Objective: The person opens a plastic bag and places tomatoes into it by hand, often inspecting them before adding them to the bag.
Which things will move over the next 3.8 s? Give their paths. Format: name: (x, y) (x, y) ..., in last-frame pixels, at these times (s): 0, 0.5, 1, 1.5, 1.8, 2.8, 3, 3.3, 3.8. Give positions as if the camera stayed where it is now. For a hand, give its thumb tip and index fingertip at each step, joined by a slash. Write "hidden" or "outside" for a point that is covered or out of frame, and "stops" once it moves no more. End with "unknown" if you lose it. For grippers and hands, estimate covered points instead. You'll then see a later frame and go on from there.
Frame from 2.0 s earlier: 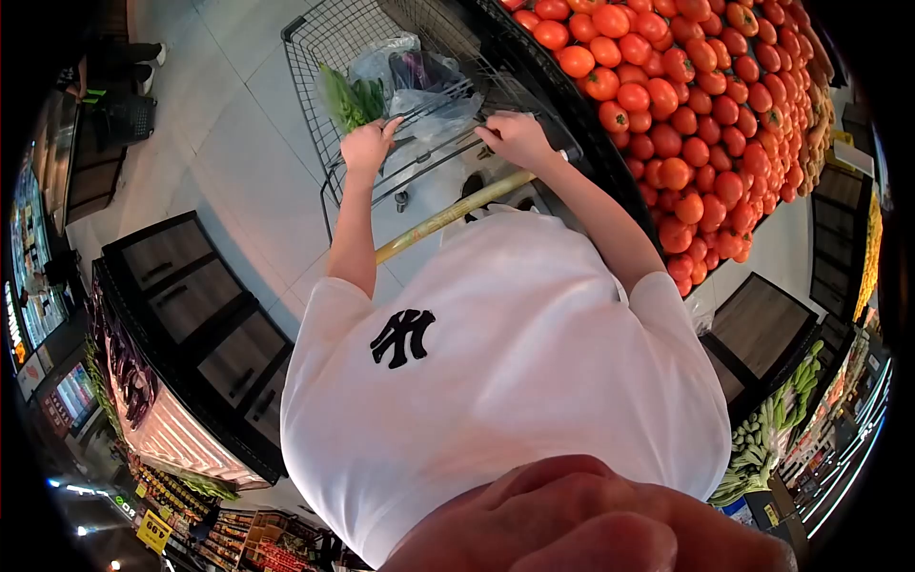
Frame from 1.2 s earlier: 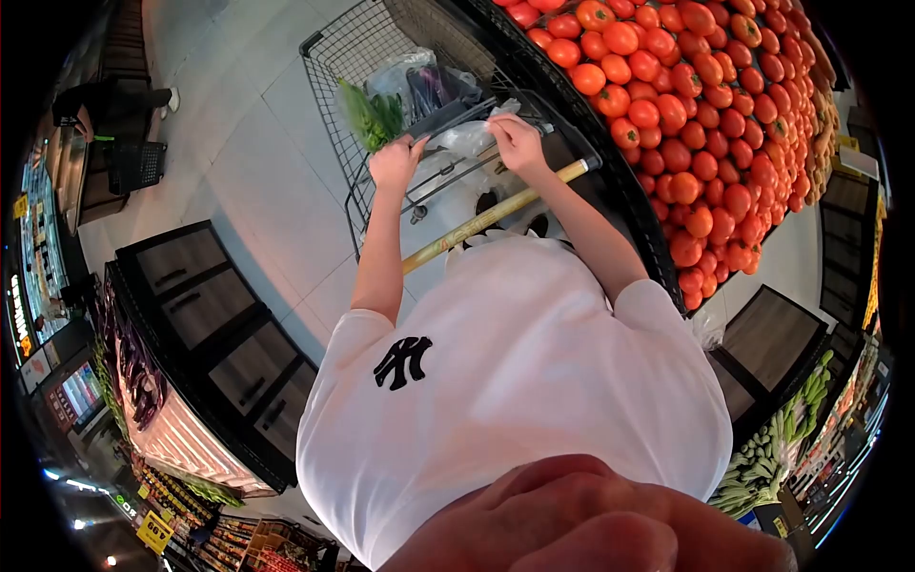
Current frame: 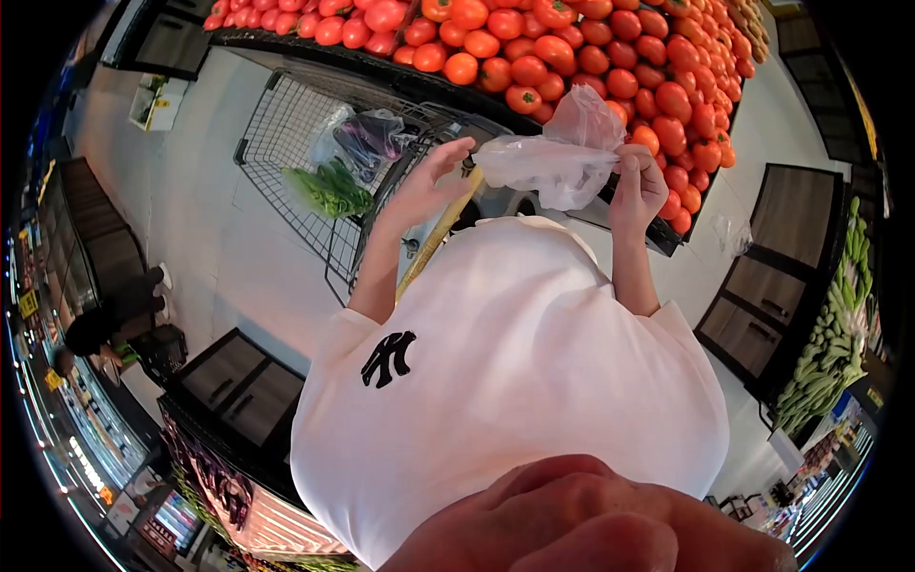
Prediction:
clear plastic produce bag: (555, 157) (567, 131) (581, 119) (625, 169) (615, 172) (644, 115) (650, 82) (629, 70) (625, 71)
left hand: (471, 184)/(471, 144) (501, 99)/(511, 103) (524, 101)/(536, 95) (592, 202)/(600, 157) (554, 186)/(547, 175) (595, 92)/(590, 56) (593, 59)/(580, 39) (582, 60)/(585, 51) (610, 74)/(613, 35)
right hand: (628, 156)/(617, 164) (659, 173)/(662, 163) (655, 200)/(697, 143) (654, 208)/(659, 165) (663, 206)/(658, 162) (679, 139)/(688, 118) (682, 110)/(699, 84) (657, 94)/(671, 68) (627, 101)/(645, 73)

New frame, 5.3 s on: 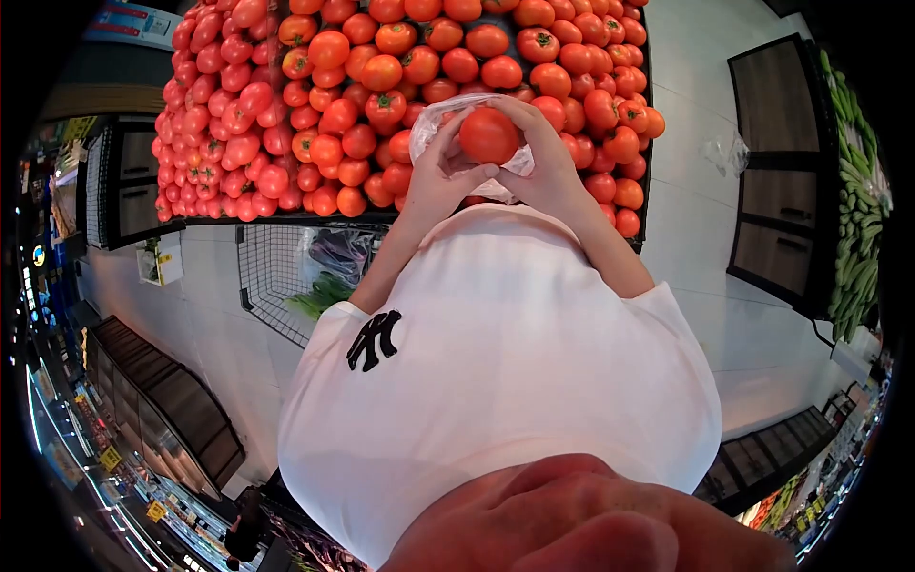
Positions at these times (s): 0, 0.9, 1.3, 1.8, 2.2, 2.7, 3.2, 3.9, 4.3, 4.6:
clear plastic produce bag: (457, 140) (470, 147) (478, 148) (479, 148) (483, 148) (461, 154) stops
red tomato: (488, 136) (518, 144) (454, 155) (453, 169) (453, 169) (453, 169) hidden hidden hidden hidden
red tomato: (548, 112) (548, 112) (548, 112) (548, 112) (546, 114) (522, 129) (506, 162) stops
left hand: (495, 170)/(475, 112) (437, 157)/(412, 120) (434, 159)/(417, 121) (438, 153)/(422, 124) (437, 152)/(428, 127) (493, 167)/(481, 114) (513, 200)/(502, 127) (514, 200)/(502, 127) (513, 199)/(506, 129) (516, 198)/(510, 132)
right hand: (487, 166)/(495, 105) (504, 161)/(524, 120) (459, 172)/(449, 136) (492, 163)/(488, 154) (545, 137)/(544, 97) (509, 157)/(533, 102) (538, 136)/(531, 129) (525, 185)/(506, 129) stops

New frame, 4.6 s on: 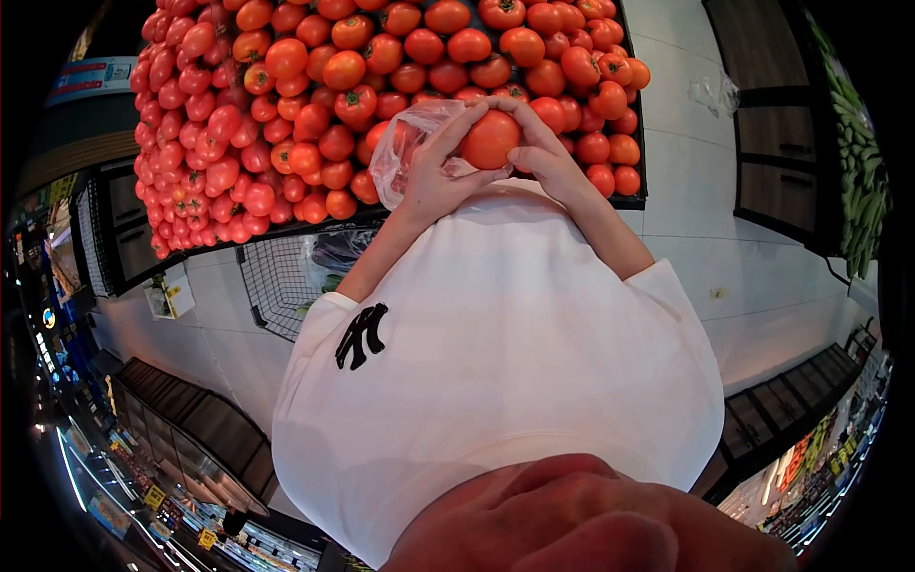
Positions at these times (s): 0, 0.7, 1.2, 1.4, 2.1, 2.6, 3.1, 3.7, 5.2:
clear plastic produce bag: (429, 152) (429, 152) (429, 152) (429, 152) (430, 152) (436, 147) (431, 151) (441, 143) (444, 134)
red tomato: (490, 139) (490, 142) (480, 135) (473, 128) (515, 122) (427, 164) (429, 150) (434, 147) (439, 138)
left hand: (504, 175)/(485, 107) (501, 177)/(489, 113) (496, 165)/(468, 101) (497, 157)/(454, 92) (405, 150)/(365, 122) (391, 159)/(382, 165) (381, 141)/(388, 145) (414, 173)/(413, 151) (487, 162)/(486, 152)
right hand: (512, 160)/(481, 101) (509, 155)/(478, 105) (574, 107)/(563, 124) (502, 131)/(506, 97) (542, 93)/(492, 113) (428, 195)/(419, 151) (466, 122)/(463, 101) (489, 147)/(462, 104) (559, 137)/(538, 97)

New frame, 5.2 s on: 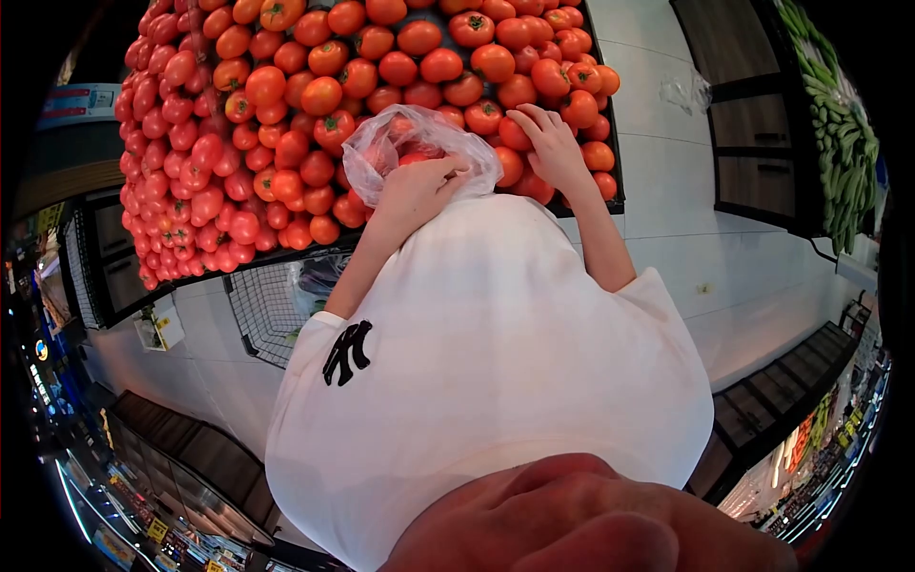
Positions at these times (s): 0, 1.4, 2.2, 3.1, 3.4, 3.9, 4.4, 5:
clear plastic produce bag: (420, 154) (396, 154) (404, 159) (421, 168) (424, 168) (435, 156) (431, 146) (428, 153)
red tomato: (416, 159) hidden (400, 171) (412, 172) (426, 171) (437, 167) (430, 161) (423, 163)
red tomato: (516, 132) (463, 163) (420, 149) (434, 146) (442, 146) (453, 142) (451, 140) (442, 143)
left hand: (464, 179)/(463, 170) (472, 193)/(459, 140) (388, 184)/(351, 158) (389, 198)/(398, 187) (384, 199)/(385, 184) (380, 191)/(378, 170) (375, 172)/(369, 153) (370, 164)/(372, 136)
right hand: (533, 150)/(510, 112) (482, 135)/(455, 142) (452, 164)/(433, 142) (471, 155)/(465, 134) (471, 152)/(457, 130) (491, 124)/(476, 103) (493, 129)/(500, 95) (490, 148)/(483, 133)

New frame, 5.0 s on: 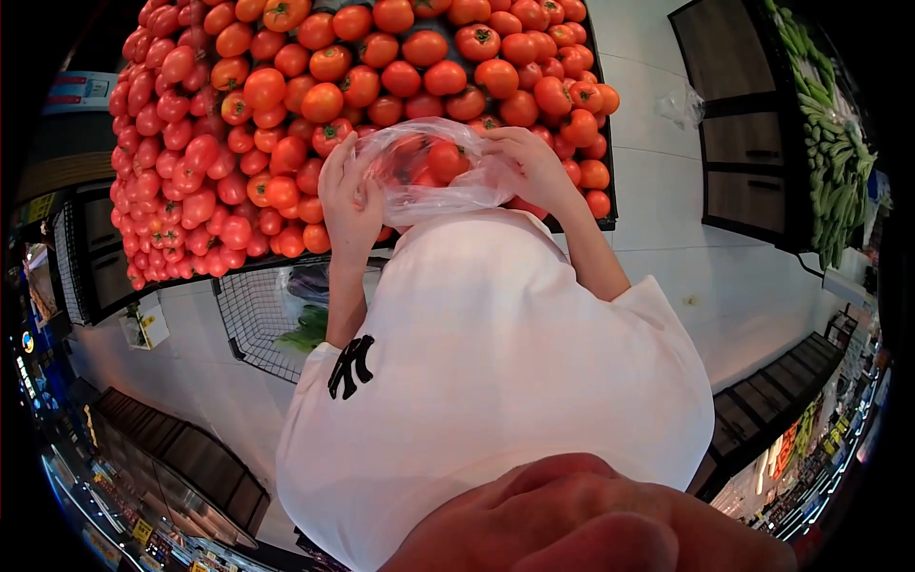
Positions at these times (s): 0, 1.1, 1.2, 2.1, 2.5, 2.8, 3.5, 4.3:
clear plastic produce bag: (432, 170) (404, 174) (404, 174) (404, 174) (410, 176) (417, 178) (411, 171) (416, 170)
red tomato: (446, 160) hidden hidden hidden (432, 173) stops
red tomato: hidden (450, 175) (450, 180) (465, 195) (506, 156) (430, 148) (393, 175) (400, 146)
left hand: (371, 177)/(376, 149) (470, 204)/(430, 131) (466, 205)/(431, 139) (479, 220)/(472, 176) (374, 169)/(346, 151) (396, 193)/(344, 155) (365, 181)/(355, 163) (367, 175)/(349, 150)
right hand: (491, 166)/(486, 151) (451, 220)/(459, 132) (451, 221)/(452, 135) (483, 181)/(445, 170) (515, 185)/(497, 119) (428, 177)/(424, 118) (404, 203)/(376, 186) (501, 104)/(519, 75)

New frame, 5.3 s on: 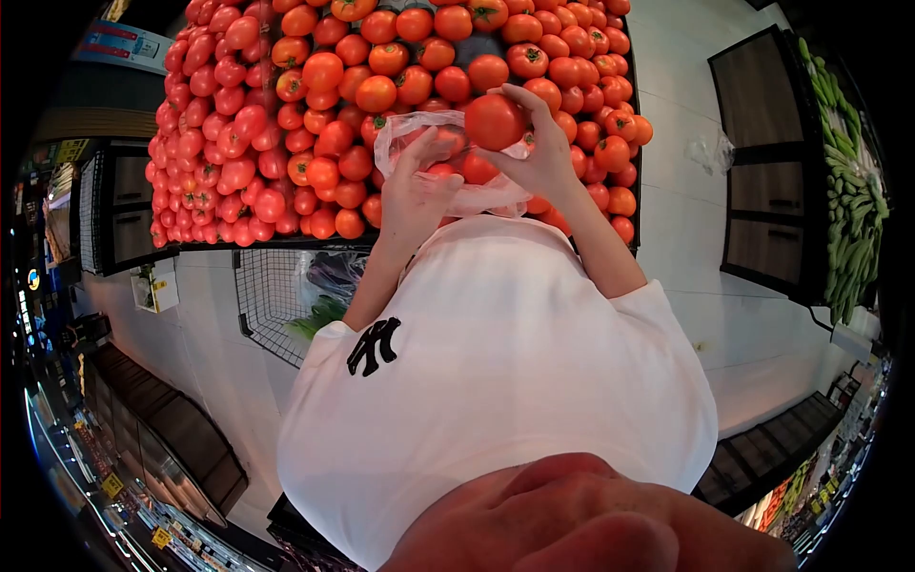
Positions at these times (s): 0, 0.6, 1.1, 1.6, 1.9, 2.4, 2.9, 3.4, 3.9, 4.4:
red tomato: (493, 122) (487, 164) (503, 164) (520, 144) (467, 158) (449, 143) (461, 140) stops
orange-red tomato: (542, 96) (542, 96) (542, 96) (542, 96) (542, 96) (542, 96) (542, 96) (541, 95) (534, 108) (502, 161)
left hand: (461, 179)/(441, 135) (498, 199)/(468, 133) (467, 172)/(467, 155) (461, 195)/(456, 169) (447, 215)/(446, 206) (447, 210)/(448, 198) (455, 202)/(459, 186) (484, 204)/(482, 199) (478, 185)/(470, 155) (491, 193)/(476, 142)
right hand: (474, 152)/(501, 88) (485, 199)/(493, 125) (520, 157)/(493, 136) (520, 150)/(516, 120) (465, 185)/(457, 133) (463, 162)/(459, 144) (553, 141)/(563, 129) (545, 116)/(540, 80) (523, 133)/(551, 87) (492, 200)/(499, 123)

